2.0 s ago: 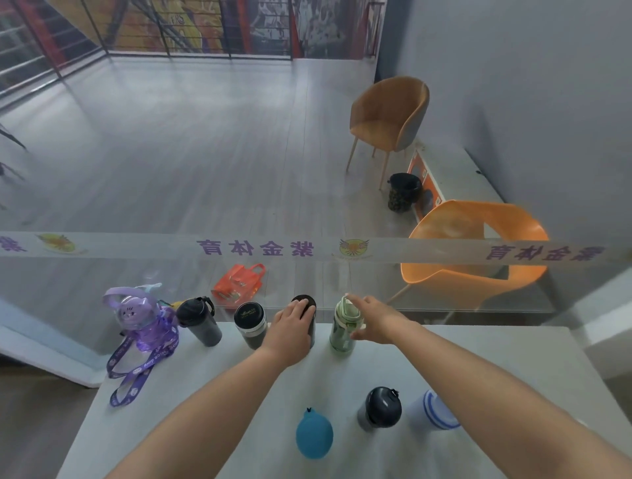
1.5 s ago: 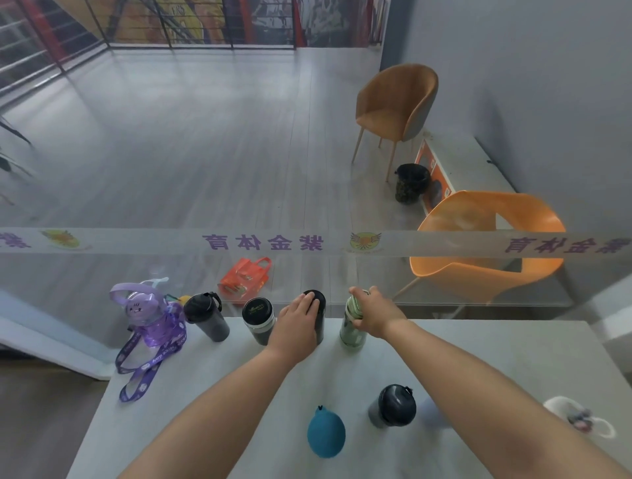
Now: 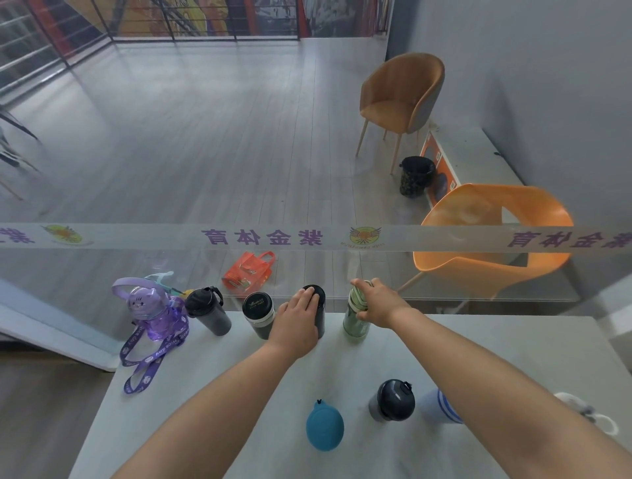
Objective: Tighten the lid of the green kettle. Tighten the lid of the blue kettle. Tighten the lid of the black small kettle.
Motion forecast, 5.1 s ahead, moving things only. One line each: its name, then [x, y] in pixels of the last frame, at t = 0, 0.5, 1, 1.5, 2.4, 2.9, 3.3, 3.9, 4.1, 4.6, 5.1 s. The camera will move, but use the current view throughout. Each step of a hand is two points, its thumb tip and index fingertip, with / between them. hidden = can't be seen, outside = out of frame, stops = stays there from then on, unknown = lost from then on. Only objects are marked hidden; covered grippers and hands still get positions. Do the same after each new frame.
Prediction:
blue bottle: [325, 426] [325, 426] [315, 429] [351, 365] [400, 318] [400, 317] [403, 313] stops
small black bottle with domed lid: [392, 401] [392, 401] [392, 401] [392, 401] [392, 401] [392, 401] [394, 400] [412, 365] [432, 345] [459, 335] [452, 337]
left hand: [312, 326]/[314, 293] [318, 380]/[330, 358] [283, 407]/[295, 387] [315, 359]/[319, 353] [368, 309]/[370, 292] [368, 318]/[374, 296] [407, 419]/[414, 379] [421, 390]/[434, 354] [448, 364]/[456, 331] [482, 348]/[484, 314] [421, 324]/[419, 305]
right hand: [359, 315]/[352, 281] [369, 348]/[379, 314] [319, 453]/[307, 412] [353, 378]/[348, 337] [402, 325]/[397, 299] [401, 323]/[397, 288] [425, 358]/[426, 329] [458, 350]/[456, 330] [478, 328]/[471, 315] [504, 330]/[490, 314] [481, 345]/[459, 311]

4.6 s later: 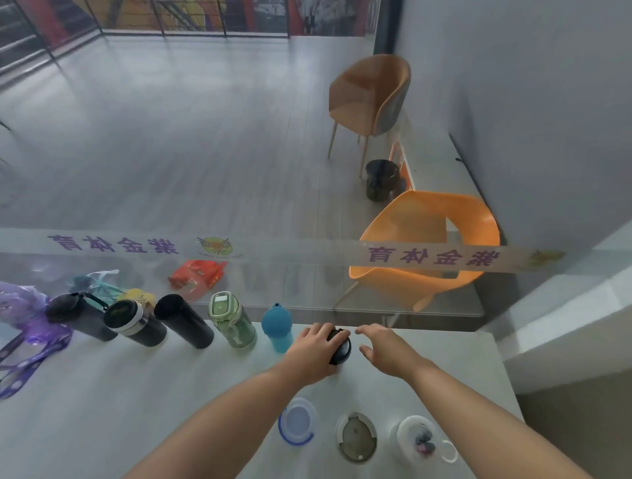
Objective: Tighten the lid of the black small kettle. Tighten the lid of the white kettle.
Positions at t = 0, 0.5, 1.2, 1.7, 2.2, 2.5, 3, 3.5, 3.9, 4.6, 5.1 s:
small black bottle with domed lid: [338, 350] [334, 351] [324, 331] stops
white bottle with blue-rimmed lid: [297, 421] [297, 421] [297, 421] [297, 421] [298, 423] [324, 382] [372, 339] [371, 333] stops
transparent bottle with gray lid: [355, 437] [355, 437] [355, 437] [355, 437] [355, 437] [355, 437] [355, 437] [355, 437] [355, 437] [350, 441] [378, 391]
left hand: [338, 367]/[347, 330] [279, 339]/[286, 318] [275, 343]/[282, 320] [271, 346]/[279, 324] [264, 360]/[276, 336] [286, 348]/[297, 328] [327, 351]/[330, 328] [326, 353]/[330, 325] [328, 352]/[331, 324] [319, 392]/[330, 368] [352, 360]/[361, 342]
right hand: [363, 348]/[357, 330] [339, 363]/[327, 326] [321, 341]/[318, 307] [310, 343]/[317, 311] [297, 448]/[291, 396] [323, 404]/[321, 358] [376, 353]/[373, 317] [374, 348]/[372, 310] [374, 348]/[371, 309] [356, 473]/[336, 417] [386, 417]/[375, 372]

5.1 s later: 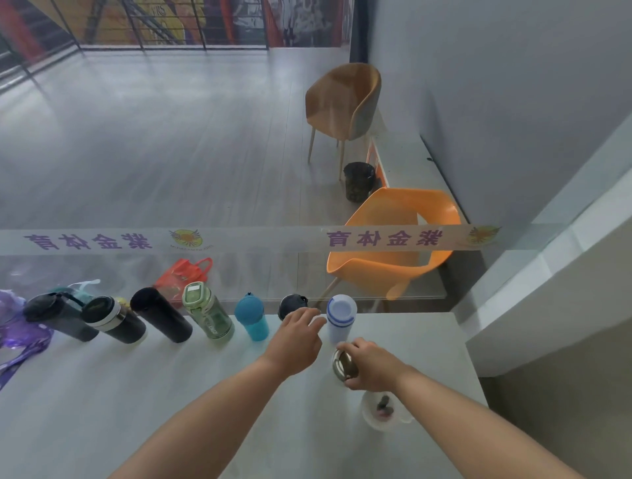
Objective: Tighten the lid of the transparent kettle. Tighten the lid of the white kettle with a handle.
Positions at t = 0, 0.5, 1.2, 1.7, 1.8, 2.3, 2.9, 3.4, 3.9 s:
transparent bottle with gray lid: [345, 365] [386, 332] [378, 320] stops
white bottle with loop handle: [381, 409] [381, 409] [381, 409] [381, 409] [381, 409] [400, 389] [422, 329] [419, 324] [421, 323]
left hand: [315, 335]/[324, 318] [340, 327]/[346, 310] [338, 330]/[345, 308] [340, 348]/[350, 325] [339, 359]/[350, 337] [361, 349]/[370, 330] [394, 331]/[393, 303] stops
right hand: [348, 383]/[340, 346] [389, 341]/[385, 311] [380, 329]/[377, 299] [382, 363]/[384, 340] [377, 396]/[376, 360] [409, 404]/[397, 370] [433, 336]/[423, 314] [428, 331]/[420, 308] [430, 330]/[423, 309]

